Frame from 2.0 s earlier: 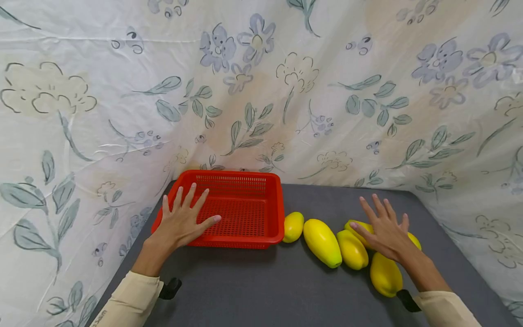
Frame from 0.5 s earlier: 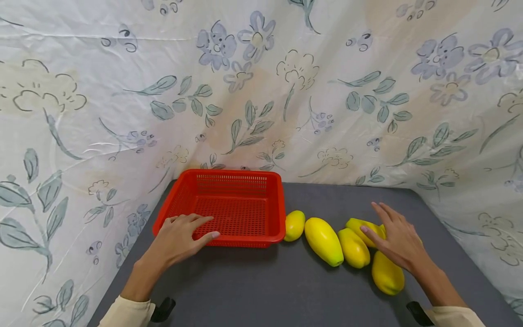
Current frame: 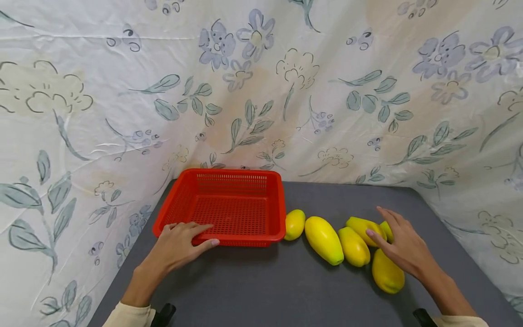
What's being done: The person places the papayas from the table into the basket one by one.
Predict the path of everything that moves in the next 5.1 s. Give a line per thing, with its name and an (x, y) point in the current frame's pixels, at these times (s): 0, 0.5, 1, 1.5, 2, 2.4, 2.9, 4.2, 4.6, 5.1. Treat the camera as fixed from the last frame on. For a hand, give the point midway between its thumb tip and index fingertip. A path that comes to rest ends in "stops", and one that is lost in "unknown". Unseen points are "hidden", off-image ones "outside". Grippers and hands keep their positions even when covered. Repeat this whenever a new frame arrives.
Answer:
yellow papaya: (388, 271) (388, 271) (388, 271) (388, 271) (385, 269) (385, 269) (388, 267) (375, 249) (361, 248) (351, 241)
right hand: (375, 220) (383, 227) (391, 239) (394, 250) (385, 257) (383, 257) (387, 255) (374, 239) (361, 238) (351, 230)

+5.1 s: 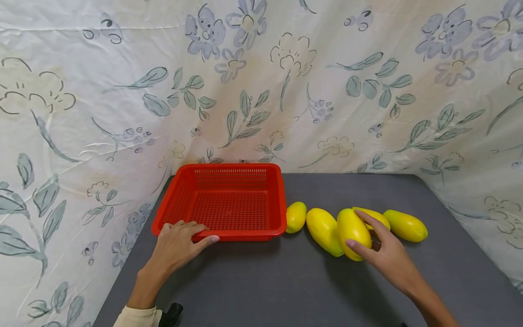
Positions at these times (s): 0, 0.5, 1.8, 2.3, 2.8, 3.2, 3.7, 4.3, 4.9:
yellow papaya: (354, 234) (342, 224) (318, 210) (306, 209) (294, 208) (285, 207) (224, 217) stops
right hand: (354, 223) (341, 214) (318, 204) (306, 202) (296, 201) (288, 199) (288, 202) (296, 203) (309, 205)

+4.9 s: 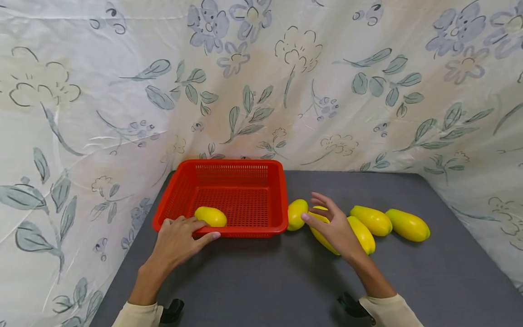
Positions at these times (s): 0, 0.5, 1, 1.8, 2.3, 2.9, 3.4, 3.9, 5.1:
yellow papaya with blunt tip: (360, 235) (360, 235) (360, 235) (360, 235) (360, 235) (360, 235) (359, 231) (358, 232) (361, 219)
right hand: (310, 205) (324, 208) (340, 207) (360, 210) (363, 214) (360, 222) (359, 225) (360, 225) (366, 213)

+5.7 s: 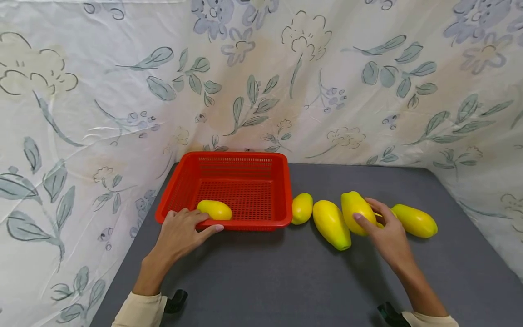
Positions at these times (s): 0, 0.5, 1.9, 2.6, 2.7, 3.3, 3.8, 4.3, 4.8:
yellow papaya with blunt tip: (358, 213) (344, 211) (307, 206) (228, 195) stops
right hand: (363, 206) (350, 203) (314, 200) (298, 199) (299, 199) (307, 202) (314, 206) (321, 205) (332, 205)

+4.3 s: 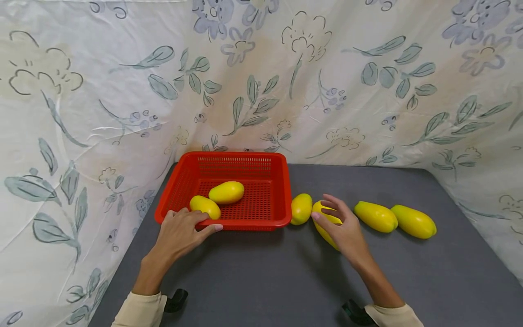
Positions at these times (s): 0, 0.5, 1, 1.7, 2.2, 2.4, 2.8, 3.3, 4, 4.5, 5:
large yellow papaya with green tip: (329, 224) (329, 224) (329, 224) (329, 224) (329, 224) (329, 224) (331, 226) (334, 223) (337, 222) (333, 219) (325, 213)
right hand: (320, 205) (331, 204) (339, 206) (343, 208) (338, 211) (336, 214) (335, 218) (336, 217) (341, 212) (340, 208) (332, 203)

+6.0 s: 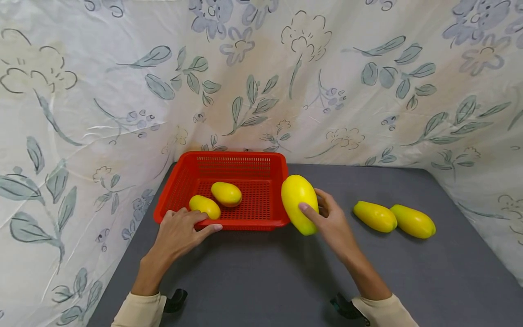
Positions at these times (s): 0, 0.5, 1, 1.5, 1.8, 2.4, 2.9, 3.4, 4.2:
large yellow papaya with green tip: (300, 204) (229, 184) stops
right hand: (309, 197) (302, 195) (304, 200) (315, 201) (322, 201) (337, 205) (354, 206) (373, 202) (405, 202)

